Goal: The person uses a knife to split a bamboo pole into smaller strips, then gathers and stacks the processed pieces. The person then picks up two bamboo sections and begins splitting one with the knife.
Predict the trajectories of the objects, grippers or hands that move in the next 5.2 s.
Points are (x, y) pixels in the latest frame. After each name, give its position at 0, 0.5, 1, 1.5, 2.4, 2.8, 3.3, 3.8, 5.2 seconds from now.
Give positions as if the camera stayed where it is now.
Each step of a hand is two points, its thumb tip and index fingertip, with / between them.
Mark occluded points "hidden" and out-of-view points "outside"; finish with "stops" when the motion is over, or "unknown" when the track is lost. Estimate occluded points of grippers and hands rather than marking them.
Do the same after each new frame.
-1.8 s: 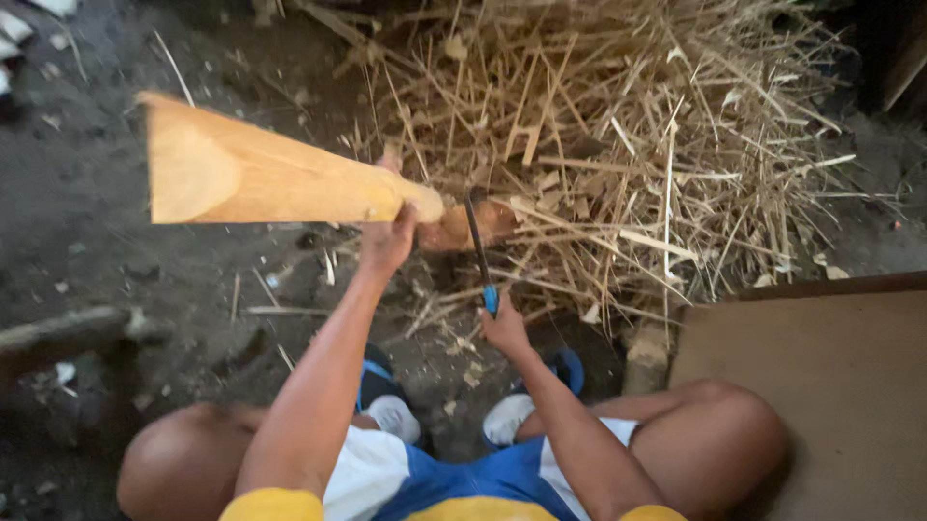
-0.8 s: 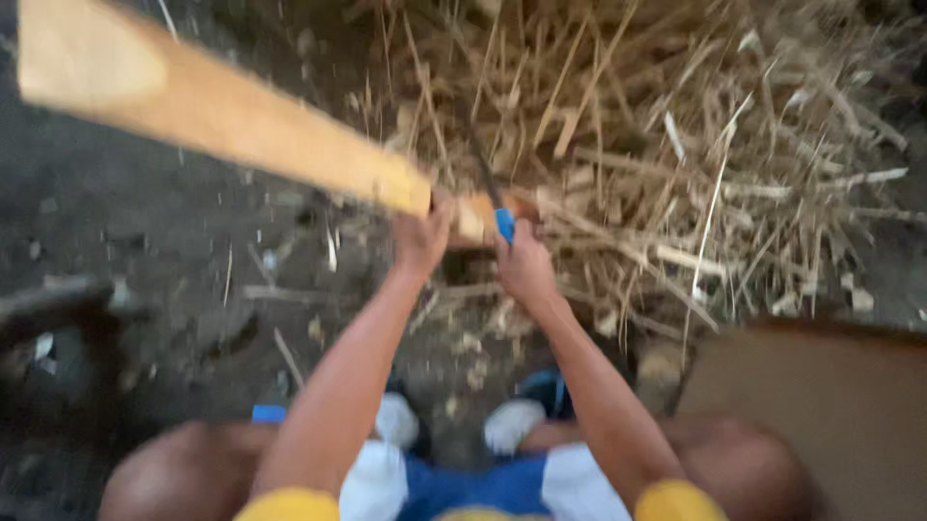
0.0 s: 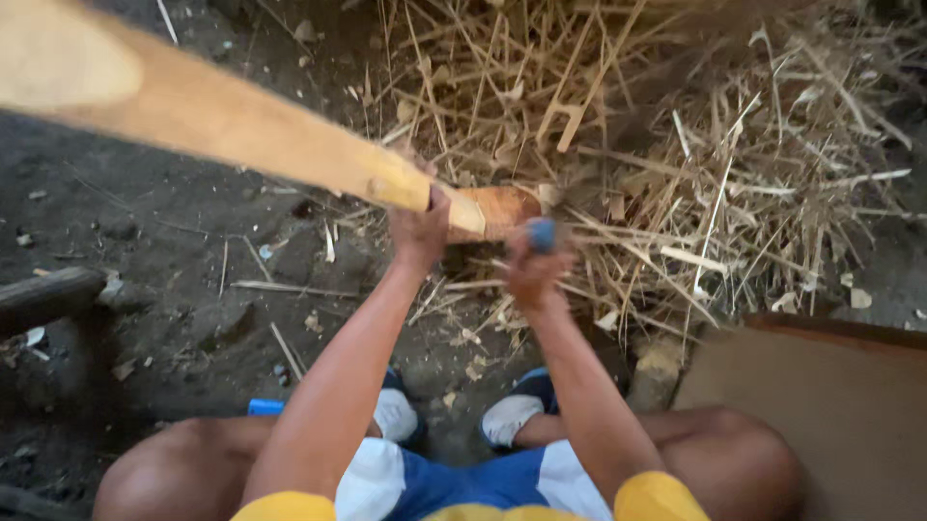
blue-handled machete: (558, 188) (633, 128) (533, 181) outside hidden hidden hidden hidden hidden
long tan bamboo slat: (268, 133) (276, 138) (269, 95) outside outside outside outside hidden hidden
left hand: (435, 189)/(426, 164) (438, 196)/(419, 162) (403, 149)/(376, 123) outside outside outside outside outside outside
right hand: (516, 226)/(524, 226) (515, 225)/(532, 214) (501, 232)/(521, 194) (194, 144)/(186, 38) outside outside outside outside outside

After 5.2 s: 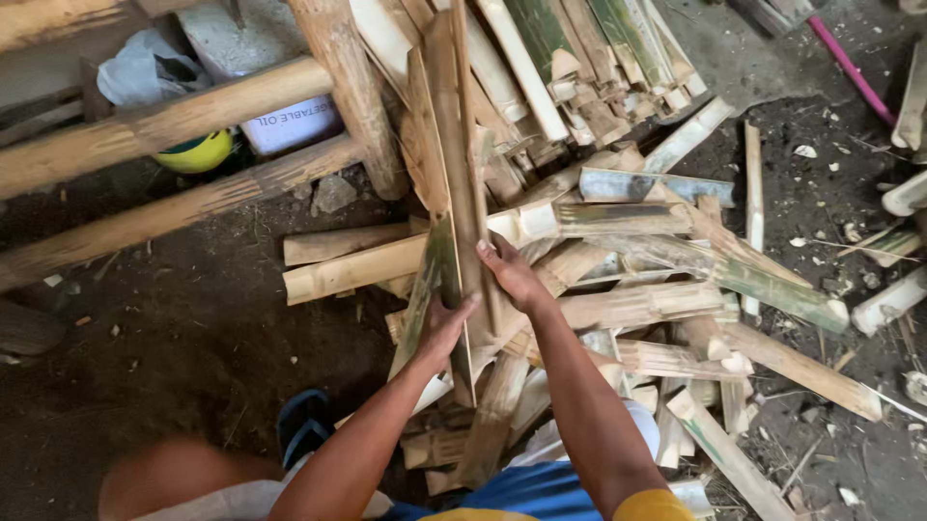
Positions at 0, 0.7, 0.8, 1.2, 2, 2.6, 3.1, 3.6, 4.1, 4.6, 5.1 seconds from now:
bunch of green and brown bamboo slats: (456, 217) (487, 89) (480, 55) stops
green-patched bamboo slat: (420, 304) (420, 304) (420, 304) (429, 250) (496, 203) (484, 229) (453, 131) (388, 12) (380, 26) (391, 39) (391, 39)
long cream bamboo slat: (413, 258) (413, 258) (413, 258) (413, 258) (413, 258) (433, 237) (481, 154) (425, 18) (414, 30) (419, 53) (419, 53)
black-streaked bamboo slat: (608, 220) (608, 220) (608, 220) (608, 220) (608, 220) (608, 220) (608, 220) (608, 220) (589, 217) (573, 215) (533, 249)
left hand: (475, 298)/(458, 283) (466, 101)/(424, 109) (461, 164)/(434, 142) (454, 268)/(439, 240) (450, 235)/(453, 203) (393, 311)/(385, 259) (467, 166)/(441, 141) (464, 92)/(441, 88) (454, 155)/(428, 113) (485, 261)/(485, 213) (476, 282)/(459, 245)
right hand: (480, 248)/(492, 235) (520, 130)/(537, 99) (526, 127)/(554, 101) (480, 175)/(517, 156) (440, 284)/(442, 281) (445, 282)/(450, 281) (489, 238)/(499, 206) (455, 114)/(450, 94) (453, 150)/(496, 143) (506, 323)/(551, 323) (494, 304)/(522, 313)

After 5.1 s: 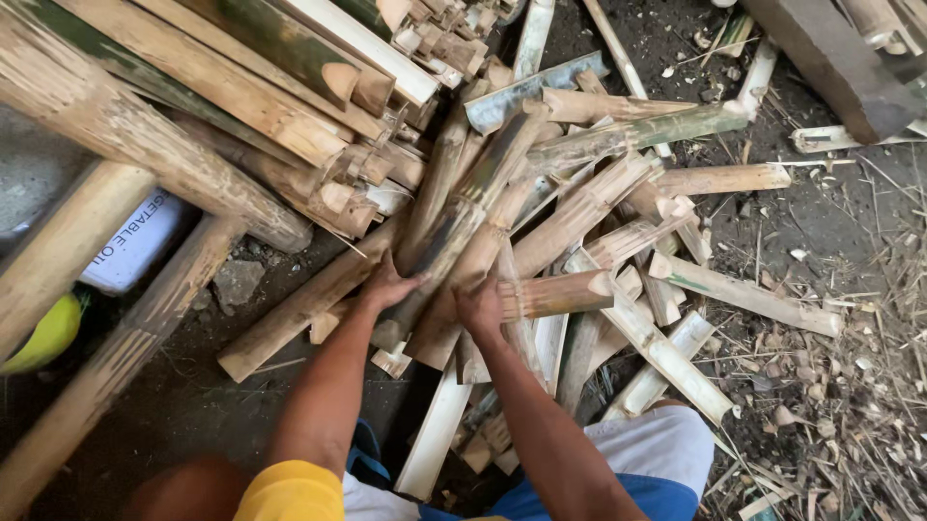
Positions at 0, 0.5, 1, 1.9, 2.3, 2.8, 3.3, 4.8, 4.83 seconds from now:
black-streaked bamboo slat: (463, 217) (448, 247) (433, 280) (252, 55) (252, 18) (250, 66) stops
reddish-brown bamboo slat: (529, 298) (529, 298) (529, 298) (529, 298) (529, 298) (529, 298) (460, 307) (432, 250) (435, 235)
left hand: (429, 277)/(388, 250) (433, 294)/(381, 256) (406, 359)/(368, 313) (307, 107)/(254, 113) (348, 148)/(357, 151) (397, 274)/(382, 281) (406, 349)/(395, 296) (386, 345)/(365, 333) (388, 339)/(367, 326)
right hand: (457, 285)/(486, 277) (461, 273)/(451, 275) (442, 326)/(423, 315) (349, 53)/(372, 29) (383, 85)/(421, 89) (406, 135)/(432, 116) (516, 344)/(538, 339) (382, 415)/(420, 368) (385, 408)/(423, 361)

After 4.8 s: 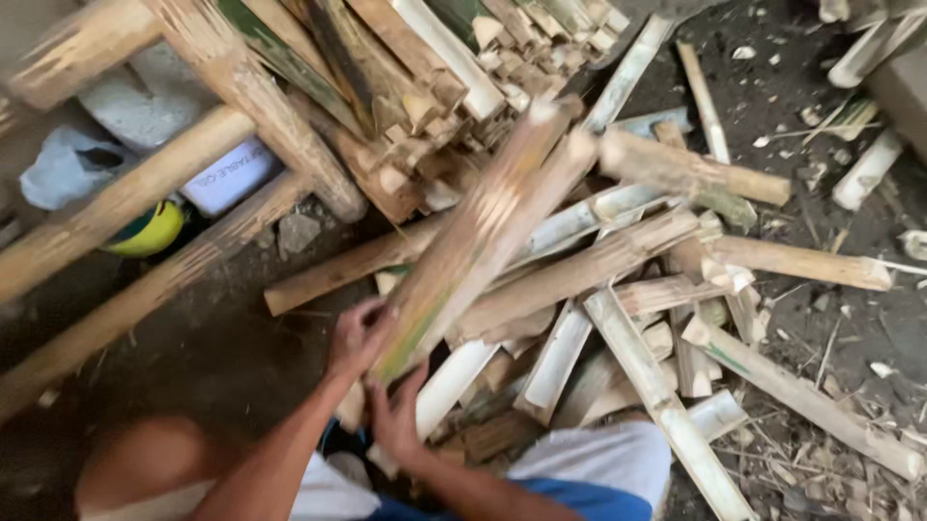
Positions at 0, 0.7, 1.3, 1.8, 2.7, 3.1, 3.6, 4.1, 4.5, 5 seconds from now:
reddish-brown bamboo slat: (471, 239) (453, 56) (441, 9) stops
weathered tan bamboo slat: (355, 268) (355, 268) (355, 268) (412, 233) (582, 213) (581, 241) (619, 234) (530, 257) (478, 188) (396, 81)
tan bamboo slat with white inside: (666, 405) (666, 405) (666, 405) (666, 405) (664, 398) (668, 394) (560, 263) (544, 269) (476, 223) (437, 81)
left hand: (397, 315)/(385, 301) (455, 112)/(435, 100) (406, 34)/(355, 1) (430, 259)/(437, 254) (506, 274)/(496, 213) (490, 291)/(480, 241) (519, 309)/(493, 273) (494, 309)/(489, 272) (412, 240)/(415, 194) (415, 172)/(380, 139)
right hand: (377, 379)/(425, 350) (482, 148)/(507, 104) (466, 44)/(499, 25) (519, 182)/(525, 189) (595, 354)/(635, 341) (646, 365)/(650, 350) (583, 325)/(610, 340) (500, 299)/(504, 301) (430, 242)/(412, 234) (424, 163)/(450, 129)

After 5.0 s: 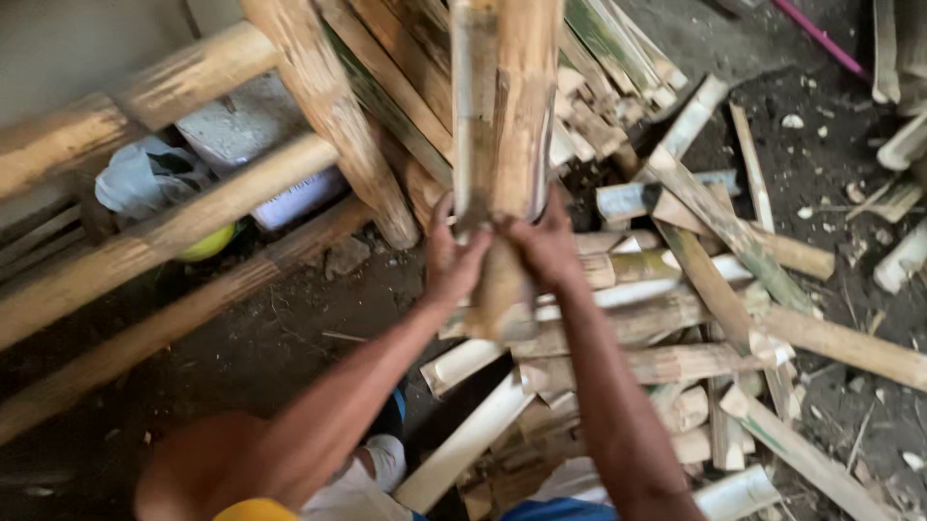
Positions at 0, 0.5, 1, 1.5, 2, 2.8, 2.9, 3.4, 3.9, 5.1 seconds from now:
weathered tan bamboo slat: (478, 130) (401, 29) (425, 114) stops
tan bamboo slat with white inside: (521, 137) (383, 78) (392, 102) (429, 148) stops
olive-green bamboo slat: (527, 268) (527, 268) (527, 268) (527, 268) (569, 272) (600, 316) (622, 289) (637, 278) (633, 280) (597, 322)
pinkish-brown bamboo slat: (645, 365) (645, 365) (645, 365) (645, 365) (642, 366) (728, 386) (744, 365) (692, 281) (692, 281) (631, 335)
short brown bamboo slat: (710, 282) (710, 282) (710, 282) (710, 282) (710, 282) (710, 282) (710, 282) (711, 305) (622, 334) hidden
left hand: (490, 225)/(457, 188) (445, 143)/(419, 149) (441, 181)/(444, 183) (516, 311)/(516, 305) (540, 304)/(537, 257) (476, 319)/(490, 273) (506, 324)/(508, 275) (537, 358)/(546, 288) (545, 338)/(533, 285) (577, 361)/(556, 351)
right hand: (501, 218)/(528, 186) (436, 134)/(454, 85) (468, 153)/(493, 124) (615, 368)/(634, 376) (593, 380)/(602, 390) (640, 386)/(651, 393) (646, 381)/(660, 385) (671, 329)/(725, 328) (590, 368)/(589, 379) (599, 380)/(579, 374)

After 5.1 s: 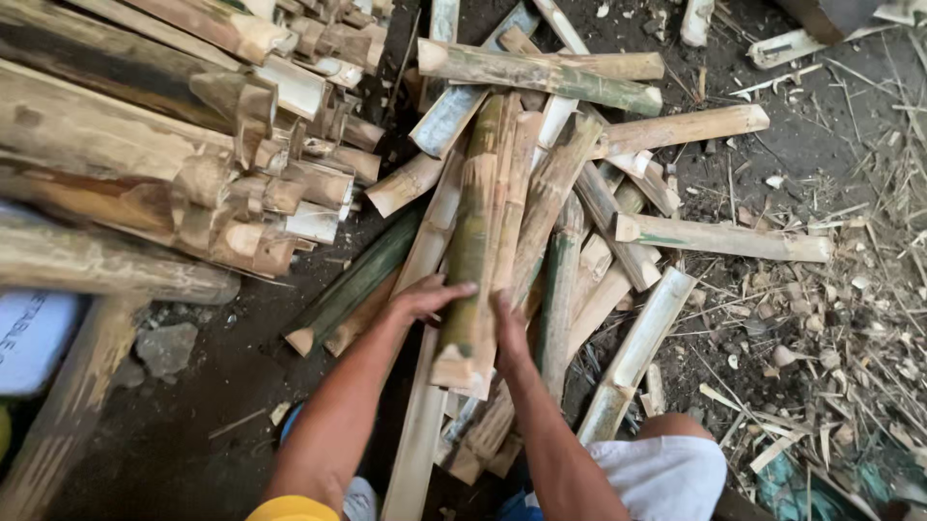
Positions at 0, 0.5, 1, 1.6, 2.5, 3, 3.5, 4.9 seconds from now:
olive-green bamboo slat: (472, 239) (488, 247) (390, 125) (22, 112) (41, 187) stops
pinkish-brown bamboo slat: (507, 232) (529, 236) (420, 122) outside (86, 137) stops
brown streaked bamboo slat: (550, 210) (579, 276) (441, 98) outside (113, 98) (113, 98) hidden hidden
white-faced bamboo slat: (427, 239) (427, 239) (427, 239) (427, 239) (427, 239) (436, 238) (428, 270) (452, 241)
gray-brown bamboo slat: hidden hidden hidden hidden (481, 264) (478, 254) (474, 253) (488, 297)
left hand: (469, 292)/(455, 288) (511, 306)/(499, 285) (451, 246)/(407, 201) (60, 114)/outside (331, 248)/(314, 221) (407, 321)/(385, 290) (430, 359)/(396, 317) (446, 302)/(419, 299)
right hand: (502, 293)/(487, 296) (495, 350)/(520, 331) (460, 238)/(484, 178) (134, 125)/(101, 51) (436, 226)/(440, 224) (475, 297)/(512, 266) (474, 293)/(500, 279) (487, 319)/(489, 325)

